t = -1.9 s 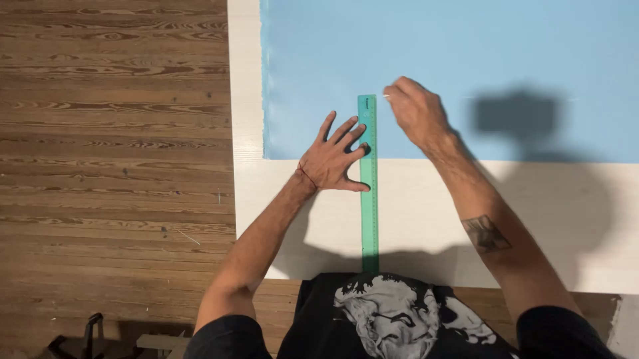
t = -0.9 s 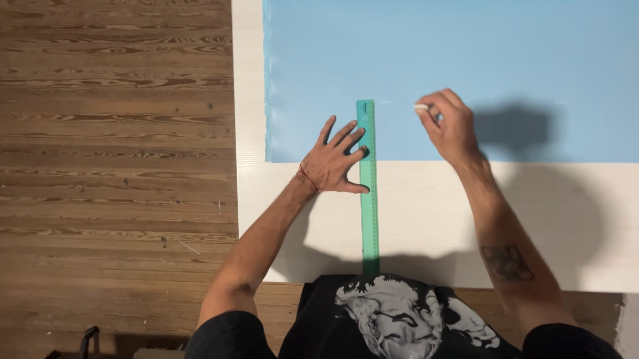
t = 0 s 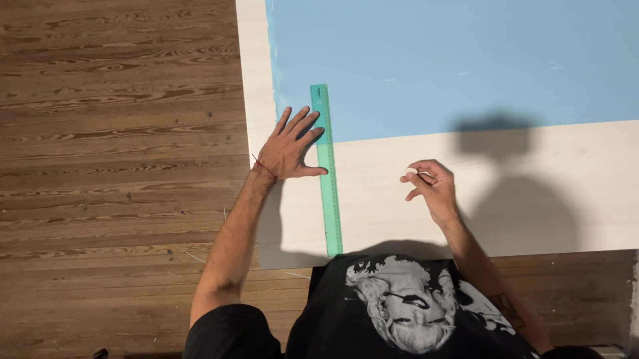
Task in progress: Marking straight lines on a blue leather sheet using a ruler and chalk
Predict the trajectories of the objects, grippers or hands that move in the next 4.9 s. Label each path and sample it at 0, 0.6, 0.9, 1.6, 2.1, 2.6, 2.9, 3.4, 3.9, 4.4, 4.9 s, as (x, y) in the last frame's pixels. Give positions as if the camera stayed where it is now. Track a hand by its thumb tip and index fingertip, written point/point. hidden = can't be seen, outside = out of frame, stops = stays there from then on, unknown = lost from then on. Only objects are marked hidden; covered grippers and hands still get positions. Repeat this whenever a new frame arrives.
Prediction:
green plastic ruler: (326, 171) (324, 169) (323, 171) (322, 169) (323, 169) (322, 169) (323, 169) (325, 169) (361, 130) (368, 95) (369, 90)
white tailor's chalk: (411, 171) (404, 154) (350, 99) (328, 86) (322, 86) (329, 85) (327, 86) (337, 107) (397, 164) (405, 120) (407, 115)
left hand: (331, 173)/(325, 129) (330, 172)/(323, 129) (328, 173)/(322, 130) (328, 174)/(316, 134) (328, 174)/(316, 134) (328, 174)/(316, 134) (328, 175)/(315, 135) (329, 176)/(316, 134) (342, 150)/(321, 119) (356, 137)/(339, 106) (358, 135)/(340, 102)
right hand: (409, 173)/(411, 167) (402, 155)/(404, 148) (347, 102)/(348, 93) (330, 88)/(324, 85) (328, 87)/(324, 89) (335, 86)/(331, 87) (333, 88)/(331, 88) (336, 111)/(334, 106) (398, 178)/(396, 175) (403, 122)/(404, 120) (403, 114)/(404, 113)

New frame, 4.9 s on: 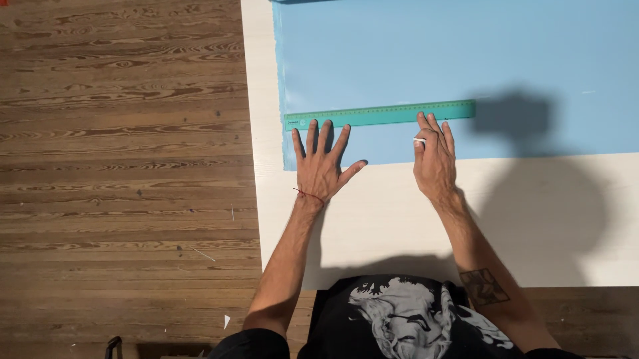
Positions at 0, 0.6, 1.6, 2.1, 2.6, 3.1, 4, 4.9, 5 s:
green plastic ruler: (380, 115) (380, 114) (378, 117) (378, 116) (388, 123) (469, 127) (516, 108) (494, 107) (494, 107)
white tailor's chalk: (419, 141) (424, 137) (400, 104) (282, 111) (333, 211) (436, 237) (521, 215) (498, 211) (497, 211)
left hand: (366, 162)/(349, 127) (368, 163)/(349, 126) (368, 166)/(348, 127) (363, 168)/(346, 134) (369, 170)/(356, 136) (450, 181)/(434, 136) (492, 165)/(480, 119) (473, 163)/(457, 118) (473, 163)/(457, 118)
right hand: (415, 140)/(417, 138) (419, 137)/(422, 137) (399, 101)/(402, 103) (289, 112)/(285, 111) (330, 214)/(329, 209) (432, 238)/(430, 231) (519, 219)/(517, 212) (496, 214)/(495, 208) (494, 214)/(493, 208)

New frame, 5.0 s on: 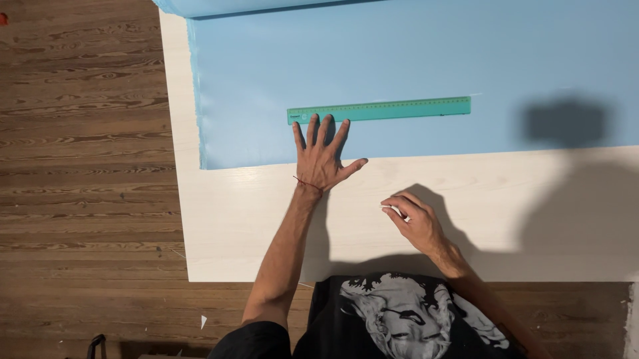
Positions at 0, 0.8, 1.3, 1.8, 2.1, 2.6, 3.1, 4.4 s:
green plastic ruler: (379, 110) (377, 111) (378, 113) (378, 114) (378, 113) (419, 122) (464, 110) (469, 105)
white tailor's chalk: (386, 206) (342, 108) (303, 109) (334, 110) (399, 100) (467, 185) (533, 178) (457, 119)
left hand: (367, 162)/(348, 121) (365, 163)/(348, 122) (365, 163)/(349, 127) (366, 165)/(349, 125) (367, 165)/(349, 123) (403, 176)/(389, 132) (444, 163)/(431, 119) (449, 159)/(434, 118)
right hand: (385, 210)/(383, 204) (341, 110)/(339, 104) (305, 108)/(307, 106) (349, 115)/(341, 111) (409, 101)/(406, 100) (478, 188)/(476, 183) (539, 181)/(538, 174) (454, 123)/(457, 109)

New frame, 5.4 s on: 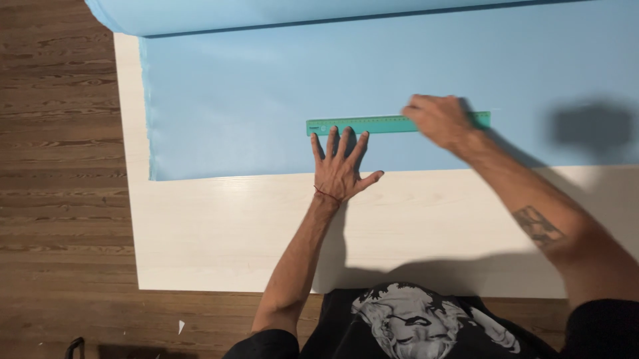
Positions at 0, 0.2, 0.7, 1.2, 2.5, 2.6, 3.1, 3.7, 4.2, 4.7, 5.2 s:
green plastic ruler: (398, 124) (401, 123) (441, 147) (504, 129) (501, 120) (501, 120) (498, 120) (498, 122) (503, 124) (541, 149) (603, 121)
white tailor's chalk: (403, 115) (467, 107) (521, 225) (600, 211) (569, 193) (558, 182) (437, 115) (415, 117) (579, 110) (582, 237) outside
left hand: (384, 174)/(368, 134) (384, 175)/(369, 133) (420, 194)/(407, 154) (485, 176)/(470, 135) (482, 173)/(470, 129) (481, 173)/(469, 128) (480, 173)/(463, 133) (481, 174)/(464, 135) (482, 176)/(468, 132) (520, 200)/(504, 155) (577, 177)/(566, 131)
right hand: (413, 116)/(411, 118) (475, 107)/(471, 108) (516, 228)/(521, 220) (597, 214)/(600, 207) (562, 194)/(564, 187) (553, 184)/(553, 177) (436, 115)/(432, 110) (421, 117)/(421, 118) (580, 111)/(575, 107) (577, 238)/(578, 230) outside

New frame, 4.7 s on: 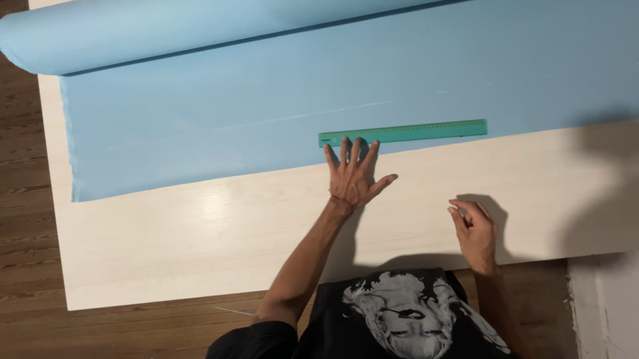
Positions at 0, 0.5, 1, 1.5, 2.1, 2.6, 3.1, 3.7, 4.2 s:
green plastic ruler: (402, 133) (448, 104) (453, 100) (452, 100) (451, 100) (451, 101) (451, 102) (453, 117) (490, 128)
white tailor's chalk: (453, 206) (506, 183) (529, 165) (510, 165) (395, 105) (367, 108) (448, 97) (539, 127) (543, 202)
left hand: (394, 180)/(377, 142) (441, 154)/(422, 115) (444, 148)/(425, 110) (444, 146)/(425, 110) (441, 148)/(422, 115) (440, 147)/(421, 117) (443, 149)/(422, 113) (442, 164)/(426, 129) (474, 173)/(459, 139)
right hand: (450, 209)/(450, 201) (502, 186)/(501, 178) (524, 168)/(523, 160) (507, 166)/(505, 160) (392, 104)/(390, 102) (369, 107)/(372, 107) (457, 96)/(455, 100) (538, 128)/(539, 118) (542, 201)/(541, 194)

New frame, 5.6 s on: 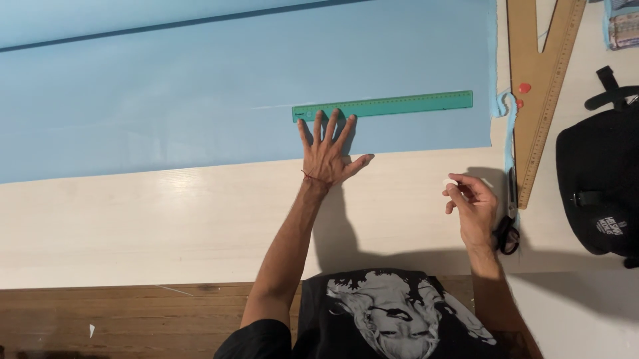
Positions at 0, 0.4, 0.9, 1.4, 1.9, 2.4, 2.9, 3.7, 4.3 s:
green plastic ruler: (382, 106) (382, 106) (381, 105) (381, 106) (385, 108) (386, 106) (386, 106) (418, 112) (435, 103)
white tailor's chalk: (450, 182) (440, 179) (373, 118) (338, 62) (313, 102) (305, 106) (336, 104) (485, 123) (509, 126)
left hand: (372, 158)/(356, 116) (372, 159)/(355, 117) (371, 159)/(354, 116) (371, 156)/(353, 115) (373, 158)/(357, 121) (372, 158)/(355, 121) (373, 160)/(356, 118) (405, 167)/(384, 121) (423, 155)/(403, 111)
right hand: (448, 186)/(451, 176) (438, 181)/(440, 172) (373, 118)/(373, 111) (337, 63)/(335, 59) (312, 100)/(313, 100) (307, 105)/(312, 106) (337, 102)/(343, 107) (488, 128)/(483, 121) (506, 129)/(509, 123)

